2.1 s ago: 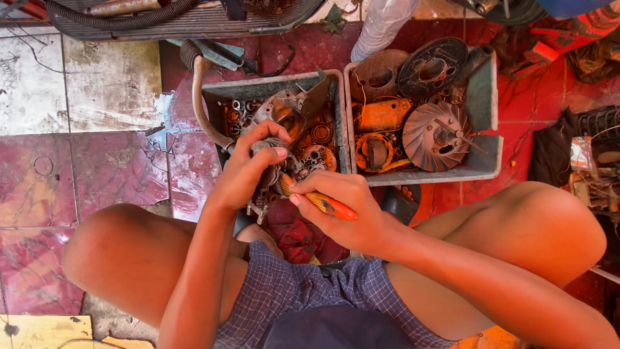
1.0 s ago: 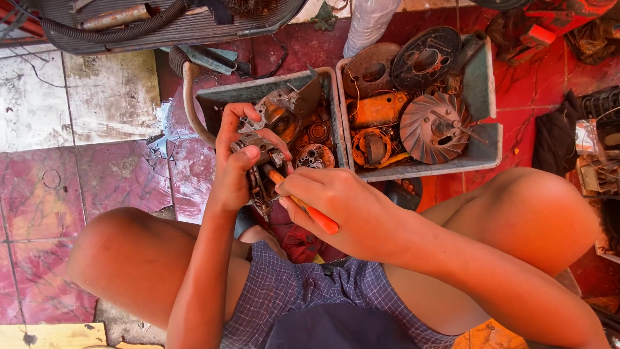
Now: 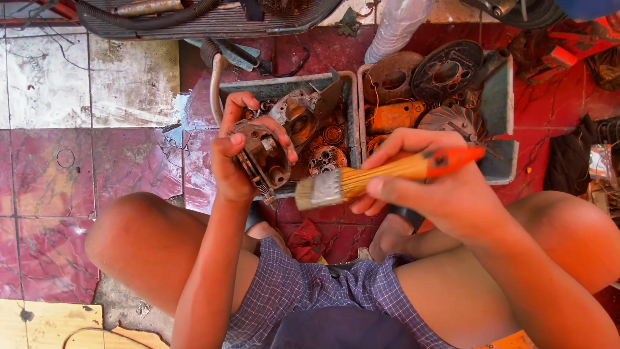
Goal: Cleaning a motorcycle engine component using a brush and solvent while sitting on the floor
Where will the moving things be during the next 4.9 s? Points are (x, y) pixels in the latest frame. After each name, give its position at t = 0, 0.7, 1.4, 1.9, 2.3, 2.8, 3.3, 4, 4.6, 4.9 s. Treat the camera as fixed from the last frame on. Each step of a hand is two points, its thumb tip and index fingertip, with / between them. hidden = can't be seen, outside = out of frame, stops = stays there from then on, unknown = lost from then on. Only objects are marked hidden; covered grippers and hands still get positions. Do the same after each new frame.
paintbrush with yellow and orange handle: (383, 178) (374, 157) (409, 171) (426, 161) (437, 157) (456, 144) (389, 192) (339, 242) (351, 226) (348, 220)
curved grey metal engine component: (262, 158) (272, 162) (271, 171) (274, 173) (271, 172) (246, 146) (269, 145) (288, 159) (299, 157) (299, 156)
left hand: (244, 138)/(253, 112) (250, 142)/(264, 121) (254, 153)/(271, 121) (271, 161)/(278, 128) (262, 160)/(273, 127) (210, 124)/(242, 115) (248, 110)/(293, 122) (274, 133)/(309, 139) (288, 125)/(320, 135) (282, 125)/(314, 136)
right hand: (367, 186)/(369, 175) (364, 148)/(372, 160) (402, 161)/(399, 162) (425, 149)/(420, 152) (434, 144)/(432, 153) (465, 125)/(456, 143) (383, 205)/(384, 188) (333, 253)/(339, 243) (345, 233)/(359, 231) (343, 223)/(343, 223)

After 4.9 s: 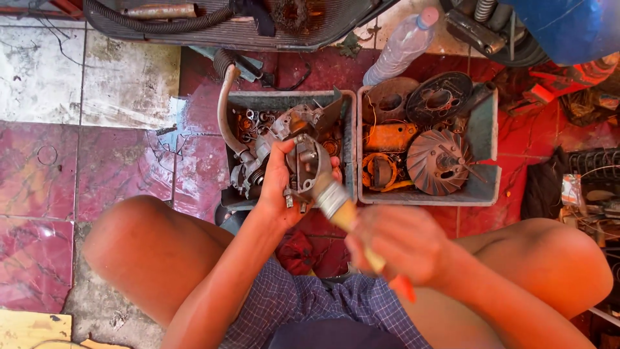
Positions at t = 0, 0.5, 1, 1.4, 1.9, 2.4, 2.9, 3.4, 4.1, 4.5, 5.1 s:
paintbrush with yellow and orange handle: (360, 236) (371, 205) (373, 206) (349, 233) (343, 232) (360, 193) (372, 185) (368, 191) (360, 207) (360, 201) (365, 200)
curved grey metal engine component: (307, 170) (301, 170) (303, 170) (288, 156) (286, 157) (287, 158) (290, 164) (289, 161) (291, 151) (290, 157) (290, 162)
left hand: (293, 140)/(323, 152) (283, 143)/(308, 154) (289, 148)/(309, 156) (266, 141)/(305, 141) (262, 139)/(297, 139) (261, 143)/(296, 139) (265, 142)/(295, 147) (262, 143)/(295, 139) (267, 145)/(300, 127) (268, 142)/(304, 129) (275, 145)/(301, 143)
right hand: (355, 238)/(355, 238) (362, 211)/(360, 205) (367, 211)/(360, 205) (342, 245)/(336, 231) (336, 239)/(329, 239) (354, 202)/(341, 197) (366, 194)/(357, 185) (360, 194)/(353, 192) (353, 214)/(343, 208) (352, 209)/(341, 203) (354, 205)/(345, 198)

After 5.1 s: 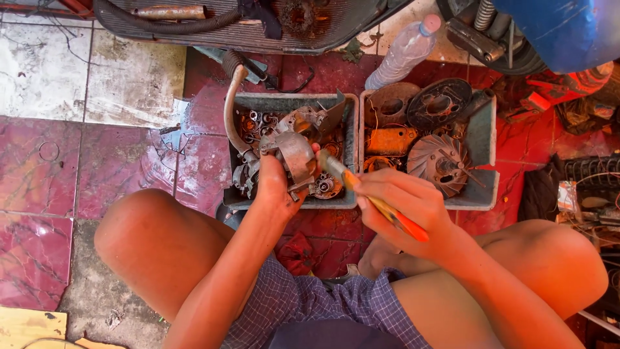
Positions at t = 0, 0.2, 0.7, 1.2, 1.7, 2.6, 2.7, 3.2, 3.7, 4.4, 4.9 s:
paintbrush with yellow and orange handle: (369, 196) (359, 201) (354, 193) (352, 196) (356, 203) (370, 184) (378, 178) (378, 197) (367, 189) stops
curved grey metal engine component: (294, 161) (294, 161) (294, 159) (289, 158) (291, 159) (301, 162) (301, 162) (296, 159) (289, 158) (294, 163) (305, 167)
right hand: (359, 201)/(350, 193) (350, 206)/(341, 202) (347, 198)/(337, 193) (349, 207)/(337, 199) (351, 212)/(341, 205) (363, 190)/(353, 180) (371, 184)/(363, 176) (370, 201)/(357, 196) (359, 200)/(347, 188) (363, 193)/(349, 186) (366, 187)/(358, 177)

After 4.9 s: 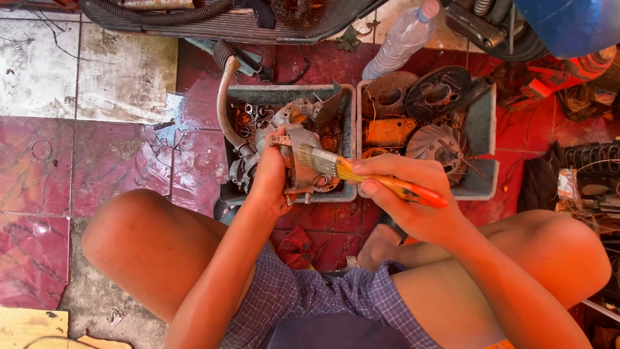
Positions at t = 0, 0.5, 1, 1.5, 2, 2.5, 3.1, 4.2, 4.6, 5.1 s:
paintbrush with yellow and orange handle: (366, 176) (388, 158) (383, 163) (382, 174) (384, 172) (391, 161) (389, 157) (390, 162) (385, 161) (393, 164)
curved grey metal engine component: (302, 160) (301, 162) (301, 163) (300, 160) (298, 157) (309, 165) (311, 166) (315, 176) stops
left hand: (277, 127)/(306, 141) (290, 122)/(308, 143) (286, 121)/(304, 140) (282, 120)/(309, 138) (283, 119)/(305, 141) (289, 135)/(302, 152) (301, 123)/(295, 132) (305, 136)/(309, 140) (309, 134)/(307, 140) (308, 131)/(302, 142)
right hand: (364, 179)/(356, 169) (390, 156)/(380, 152) (378, 166)/(370, 158) (376, 173)/(365, 165) (377, 170)/(368, 164) (383, 160)/(376, 152) (389, 156)/(378, 151) (394, 167)/(383, 166) (390, 160)/(377, 152) (394, 164)/(380, 158)

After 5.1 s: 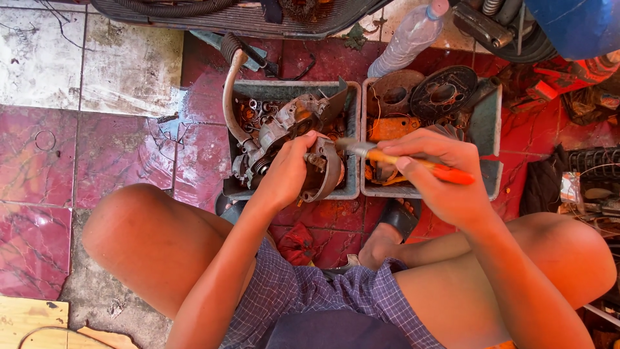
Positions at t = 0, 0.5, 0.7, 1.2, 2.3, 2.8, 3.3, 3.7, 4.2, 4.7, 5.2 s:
paintbrush with yellow and orange handle: (400, 160) (404, 162) (404, 161) (407, 168) (401, 196) (407, 195) (421, 201) (414, 195) (417, 195) (424, 157) (400, 175)
curved grey metal engine component: (321, 170) (315, 171) (313, 169) (309, 170) (315, 177) (319, 181) (318, 182) (314, 182) (316, 183) (322, 175) (298, 158)
left hand: (314, 126)/(307, 137) (314, 133)/(343, 145) (312, 127)/(340, 135) (301, 126)/(342, 142) (314, 136)/(348, 138) (317, 141)/(349, 153) (325, 141)/(364, 162) (323, 144)/(346, 187) (322, 144)/(347, 187) (324, 135)/(359, 157) (272, 126)/(306, 127)
right hand: (401, 161)/(387, 154) (407, 160)/(390, 158) (410, 156)/(394, 156) (407, 157)/(391, 166) (393, 202)/(381, 197) (402, 212)/(396, 196) (418, 222)/(407, 204) (408, 211)/(404, 198) (411, 210)/(405, 197) (414, 162)/(412, 151) (379, 170)/(387, 170)

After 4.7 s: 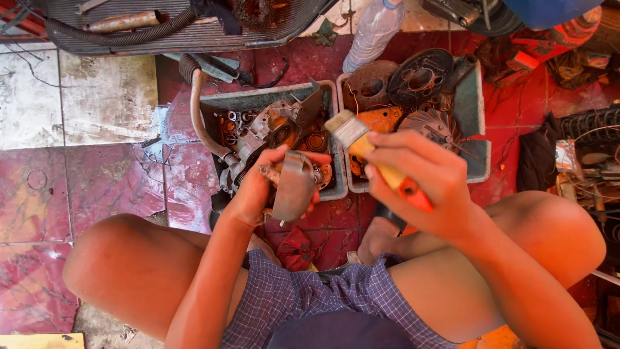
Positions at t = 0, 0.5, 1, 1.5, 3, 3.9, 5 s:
paintbrush with yellow and orange handle: (378, 161) (372, 176) (336, 180) (328, 184) (328, 183) hidden hidden
curved grey metal engine component: (292, 186) (269, 171) (257, 177) (271, 172) (211, 171) (192, 180) (162, 179)
left hand: (287, 147)/(328, 163) (237, 143)/(273, 139) (231, 150)/(255, 159) (236, 148)/(258, 144) (169, 157)/(208, 147) (142, 172)/(191, 154) (119, 178)/(155, 153)
right hand: (370, 168)/(366, 157) (350, 173)/(359, 172) (334, 183)/(331, 175) (323, 204)/(323, 187) (327, 195)/(326, 185) (295, 178)/(294, 172) (293, 179)/(294, 173)

